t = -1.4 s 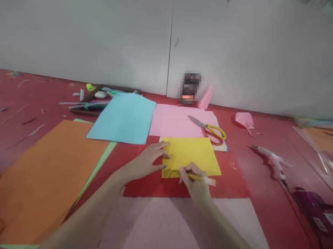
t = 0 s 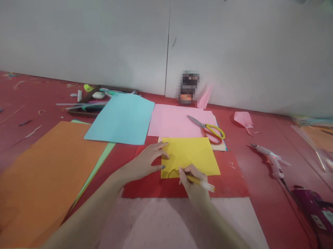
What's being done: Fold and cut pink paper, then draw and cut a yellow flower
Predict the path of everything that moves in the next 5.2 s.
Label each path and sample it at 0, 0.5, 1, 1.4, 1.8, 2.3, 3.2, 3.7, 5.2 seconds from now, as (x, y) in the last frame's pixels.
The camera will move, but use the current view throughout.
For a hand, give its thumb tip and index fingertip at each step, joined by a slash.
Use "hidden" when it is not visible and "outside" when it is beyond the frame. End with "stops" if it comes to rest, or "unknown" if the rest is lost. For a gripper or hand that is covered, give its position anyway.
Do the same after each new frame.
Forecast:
yellow paper sheet: (189, 157) (189, 157) (189, 157) (188, 156) (185, 139) (187, 143) (173, 156) (175, 158) (175, 158)
yellow pen: (196, 181) (205, 175) (212, 165) (205, 165) (222, 165) (222, 168) (208, 168) (204, 170) (201, 170)
left hand: (166, 167)/(167, 161) (165, 167)/(167, 161) (166, 160)/(166, 142) (166, 156)/(169, 146) (159, 147)/(163, 141) (166, 154)/(169, 151) (159, 150)/(164, 146) (171, 172)/(174, 168) (171, 172)/(174, 168)
right hand: (182, 169)/(185, 179) (195, 162)/(195, 171) (205, 159)/(206, 150) (200, 160)/(201, 152) (211, 156)/(217, 149) (208, 155)/(213, 153) (205, 158)/(195, 163) (192, 160)/(196, 172) (191, 163)/(196, 175)

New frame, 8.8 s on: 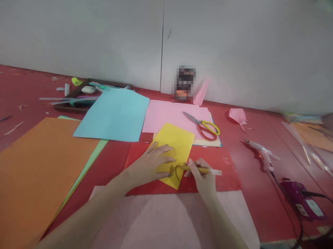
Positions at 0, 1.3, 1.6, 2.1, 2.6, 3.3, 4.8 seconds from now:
yellow pen: (199, 169) (200, 169) (200, 169) (200, 169) (202, 170) (201, 171) (204, 174)
right hand: (190, 161)/(191, 171) (192, 160)/(192, 170) (191, 160)/(191, 170) (192, 159)/(192, 170) (193, 160)/(192, 170) (193, 161)/(192, 170) (197, 162)/(194, 173)

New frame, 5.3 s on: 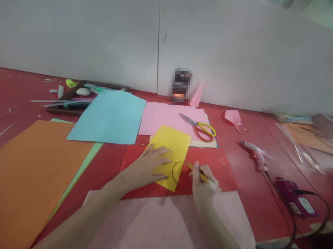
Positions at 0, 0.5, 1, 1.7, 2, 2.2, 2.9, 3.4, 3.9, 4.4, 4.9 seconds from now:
yellow paper sheet: (167, 157) (167, 157) (162, 157) (161, 160) stops
yellow pen: (203, 177) (200, 169) (194, 168) (193, 167) (207, 168) (217, 173) (199, 167) stops
left hand: (164, 177)/(170, 165) (164, 171)/(170, 153) (149, 147)/(151, 139) (149, 150)/(149, 152) (157, 157)/(158, 160) (162, 165)/(164, 168) (163, 172)/(170, 171) stops
right hand: (197, 164)/(194, 176) (196, 160)/(194, 156) (190, 163)/(186, 157) (187, 163)/(185, 157) (201, 160)/(196, 156) (208, 160)/(200, 160) (191, 159)/(194, 168) stops

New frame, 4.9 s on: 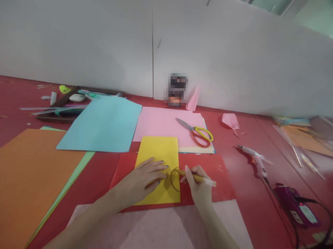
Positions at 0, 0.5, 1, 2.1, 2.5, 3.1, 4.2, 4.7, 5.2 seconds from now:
yellow paper sheet: (158, 169) (158, 169) (158, 169) (158, 169) (158, 168) (158, 168) (166, 176) (171, 178) (180, 172)
yellow pen: (195, 177) (199, 179) (199, 180) (204, 172) (210, 171) (211, 172) (219, 172) (213, 173) (258, 197)
left hand: (157, 180)/(166, 180) (157, 180)/(166, 180) (157, 180)/(166, 181) (162, 193)/(168, 184) (165, 206)/(171, 191) (168, 202)/(171, 193) (143, 160)/(147, 154) (146, 154)/(147, 156) (133, 181)/(143, 178)
right hand: (187, 168)/(189, 178) (190, 168)/(191, 179) (191, 169)/(191, 180) (199, 164)/(197, 169) (206, 162)/(202, 166) (205, 162)/(202, 163) (224, 164)/(212, 157) (202, 167)/(204, 159) (235, 184)/(246, 187)

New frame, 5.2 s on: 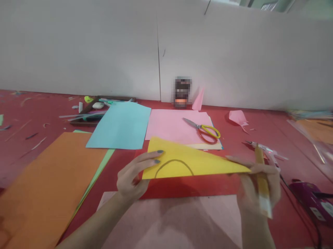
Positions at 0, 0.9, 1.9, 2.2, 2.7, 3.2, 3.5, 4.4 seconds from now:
yellow paper sheet: (187, 160) (190, 154) (191, 154) (191, 154) (191, 154) (194, 160) (196, 164) (196, 165)
yellow pen: (262, 181) (225, 170) (225, 170) (225, 171) (225, 171) (230, 172) (245, 180) (183, 161)
left hand: (148, 168)/(156, 164) (173, 173)/(177, 168) (165, 164)/(170, 165) (164, 163)/(166, 163) (167, 169)/(166, 163) (167, 163)/(168, 152) (165, 163)/(168, 159) (160, 164)/(165, 165)
right hand: (240, 170)/(250, 174) (215, 167)/(219, 168) (215, 166)/(219, 167) (215, 166)/(218, 167) (216, 166)/(218, 165) (218, 171)/(220, 162) (233, 171)/(237, 174) (172, 156)/(178, 165)

